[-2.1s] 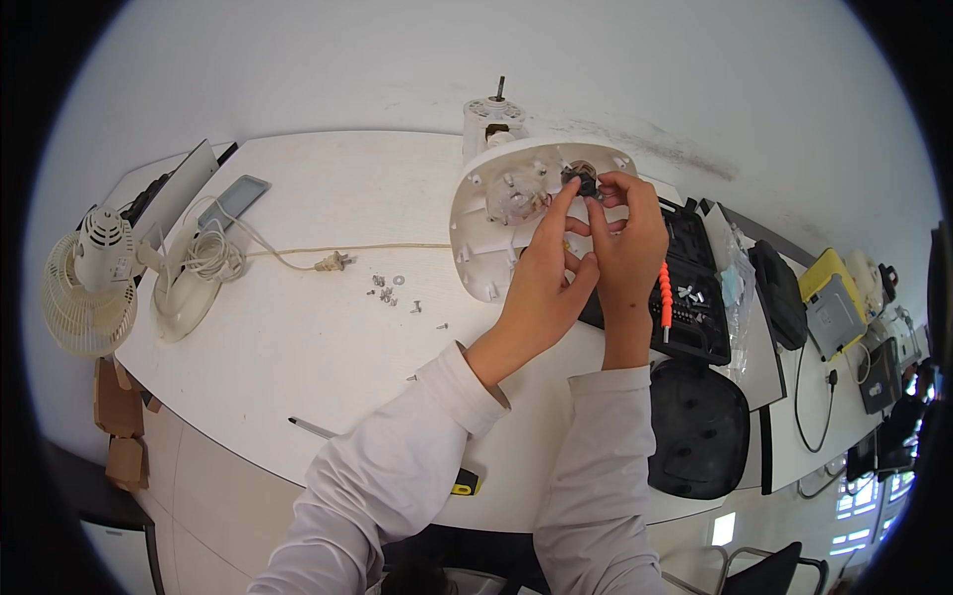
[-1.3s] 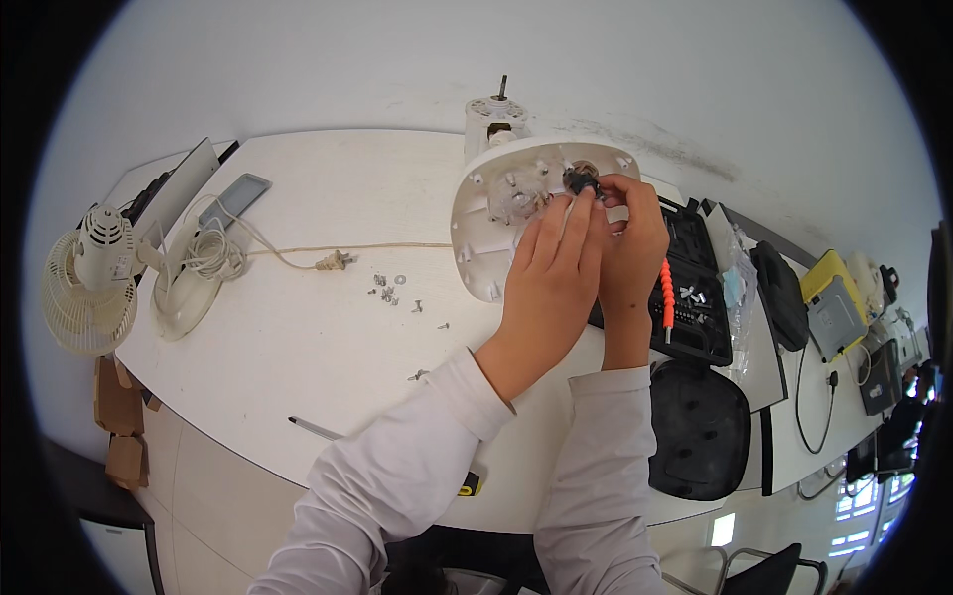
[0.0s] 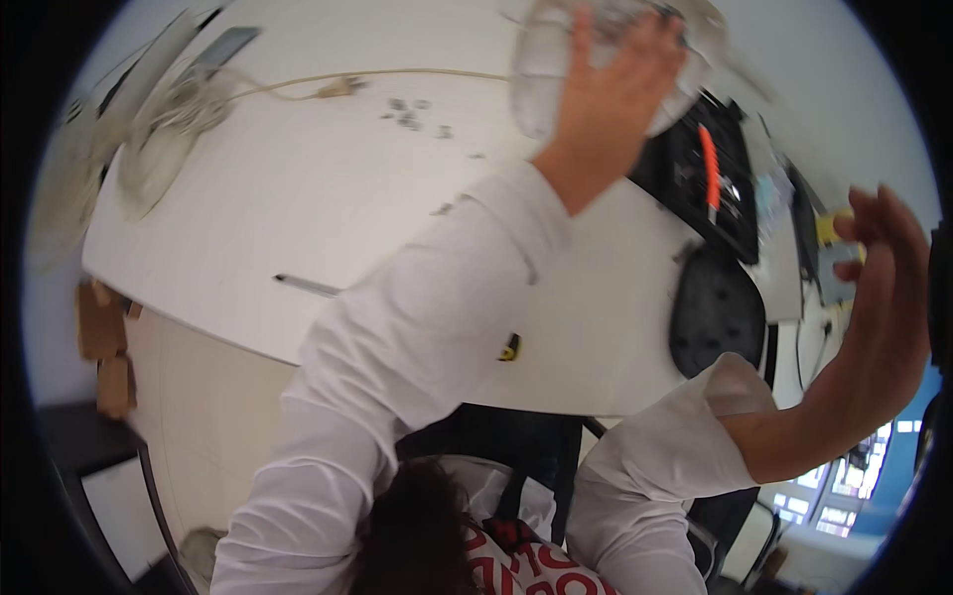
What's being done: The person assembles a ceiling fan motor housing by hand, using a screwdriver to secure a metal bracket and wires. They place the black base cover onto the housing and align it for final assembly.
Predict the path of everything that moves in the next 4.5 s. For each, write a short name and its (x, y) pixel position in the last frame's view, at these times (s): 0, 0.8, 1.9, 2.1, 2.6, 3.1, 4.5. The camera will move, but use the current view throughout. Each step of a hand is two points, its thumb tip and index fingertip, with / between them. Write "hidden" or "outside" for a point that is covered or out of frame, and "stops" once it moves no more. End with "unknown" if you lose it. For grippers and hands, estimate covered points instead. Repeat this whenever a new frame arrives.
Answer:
black and yellow screwdriver: (509, 348) (458, 330) (605, 340) (585, 326) (617, 324) (646, 341) (567, 312)
dark metal bracket: (669, 16) hidden hidden hidden hidden hidden (689, 43)
small silver screw: (445, 207) (445, 207) (445, 207) (445, 207) (517, 203) hidden (618, 187)
left hand: (642, 104)/(683, 50) (652, 88)/(692, 36) (642, 58)/(689, 45) (646, 55)/(683, 44) (651, 54)/(687, 45) (617, 103)/(677, 83) (640, 174)/(647, 161)
right hand: (873, 248)/(876, 195) (474, 362)/(493, 325) (613, 391)/(653, 365) (586, 382)/(636, 353) (634, 379)/(658, 352) (678, 400)/(688, 373) (545, 391)/(551, 329)

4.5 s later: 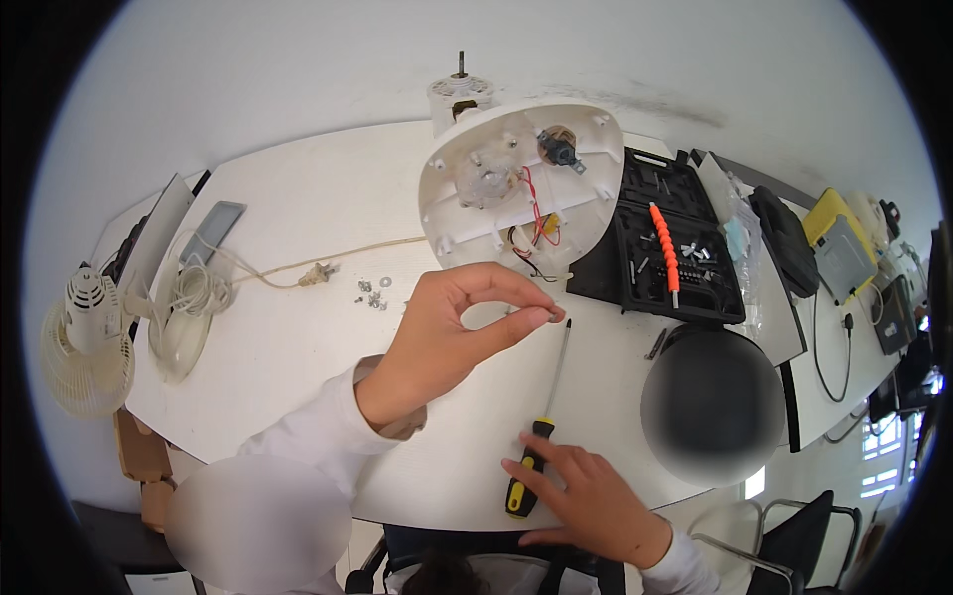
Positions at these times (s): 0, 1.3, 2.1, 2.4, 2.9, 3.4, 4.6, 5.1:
dark metal bracket: (561, 152) (561, 152) (574, 158) (575, 162) (576, 162) hidden (580, 164) (578, 164)
small silver screw: (557, 312) (595, 176) (583, 173) stops
left hand: (537, 324)/(544, 307) (543, 157)/(588, 95) (542, 156)/(556, 142) (540, 158)/(555, 144) (545, 161)/(559, 146) stops
right hand: (530, 508)/(517, 459) (604, 181)/(607, 167) (590, 180)/(595, 174) (588, 176)/(594, 169) stops

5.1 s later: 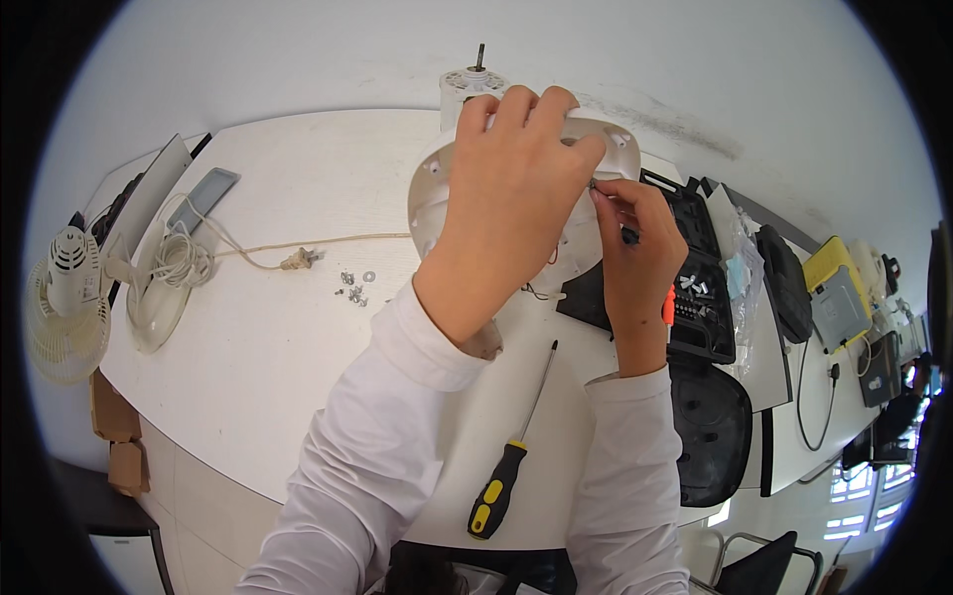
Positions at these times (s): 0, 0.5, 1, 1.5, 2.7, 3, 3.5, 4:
dark metal bracket: (593, 181) (591, 181) (589, 180) (591, 182) (578, 162) (585, 159) (566, 174) (579, 180)
small silver screw: hidden hidden hidden hidden (377, 398) (395, 381) (459, 318) (581, 199)
right hand: (595, 195)/(604, 188) (587, 192)/(602, 198) (590, 193)/(600, 186) (588, 193)/(603, 192) (601, 183)/(603, 164) (603, 185)/(606, 164) (594, 194)/(597, 168) (598, 193)/(596, 150)

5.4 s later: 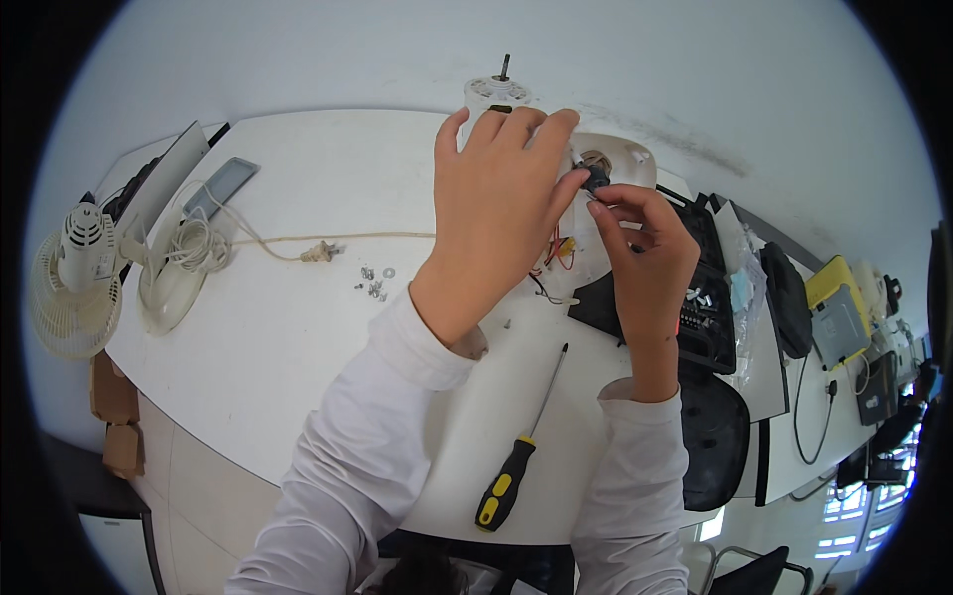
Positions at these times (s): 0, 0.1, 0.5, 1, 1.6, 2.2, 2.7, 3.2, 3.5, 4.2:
small silver screw: (589, 195) (588, 194) (592, 182) (591, 172) (588, 172) hidden hidden hidden hidden hidden
left hand: (573, 171)/(570, 118) (575, 169)/(571, 119) (575, 168)/(571, 116) (573, 169)/(584, 140) (569, 174)/(579, 160) (566, 171)/(578, 160) (569, 179)/(585, 133) (566, 176)/(582, 137) stops

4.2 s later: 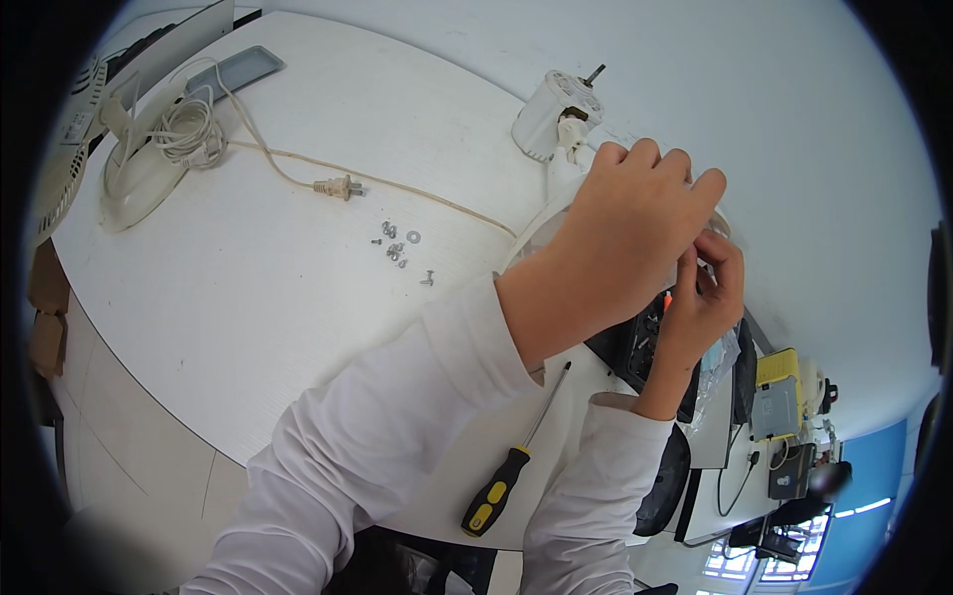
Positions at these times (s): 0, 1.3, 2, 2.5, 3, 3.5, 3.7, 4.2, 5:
black and yellow screwdriver: (517, 458) (517, 458) (517, 458) (501, 453) (568, 479) (625, 408) (621, 395) (616, 395) (710, 281)
dark metal bracket: hidden (681, 236) (685, 240) (679, 237) (662, 224) stops
left hand: (665, 225)/(694, 198) (666, 212)/(697, 197) (665, 217)/(697, 200) (665, 216)/(689, 185) (652, 205)/(664, 159) (648, 203)/(649, 151) (651, 204)/(650, 152) stops
right hand: (682, 238)/(690, 233) (667, 235)/(677, 223) (788, 311)/(798, 289) (447, 510)/(482, 472) (540, 531)/(589, 493) (599, 461)/(646, 437) (599, 446)/(643, 421) (597, 444)/(639, 417) (637, 258)/(683, 244)

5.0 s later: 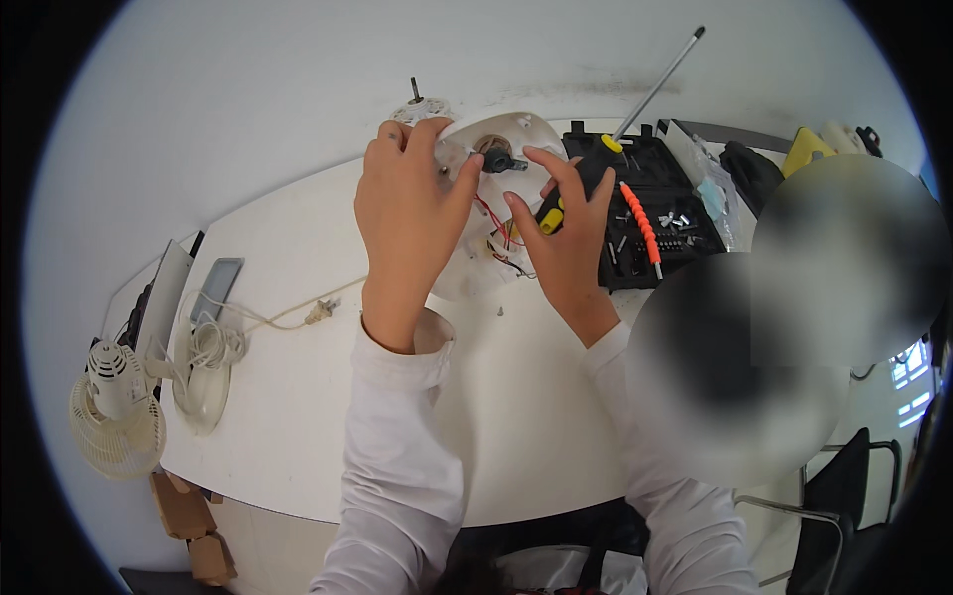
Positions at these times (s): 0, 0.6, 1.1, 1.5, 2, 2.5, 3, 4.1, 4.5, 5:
black and yellow screwdriver: (605, 152) (577, 140) (576, 146) (581, 147) (578, 149) (580, 147) (583, 149) (602, 154) (607, 151) (610, 151)
dark metal bracket: (497, 161) (487, 161) (486, 159) (486, 158) (489, 157) (487, 158) (490, 156) (514, 159) (523, 156) (528, 156)
left hand: (475, 156)/(443, 126) (465, 160)/(433, 128) (465, 159)/(433, 128) (465, 159)/(432, 126) (471, 157)/(437, 127) (470, 158)/(437, 126) (470, 157)/(436, 127) (488, 159)/(457, 114) (493, 154)/(484, 123) (505, 157)/(495, 152)
right hand: (516, 197)/(527, 156) (487, 182)/(498, 146) (485, 179)/(499, 144) (482, 179)/(497, 146) (489, 177)/(501, 145) (486, 178)/(502, 145) (488, 176)/(503, 143) (505, 181)/(513, 154) (517, 173)/(525, 148) (525, 171)/(531, 148)

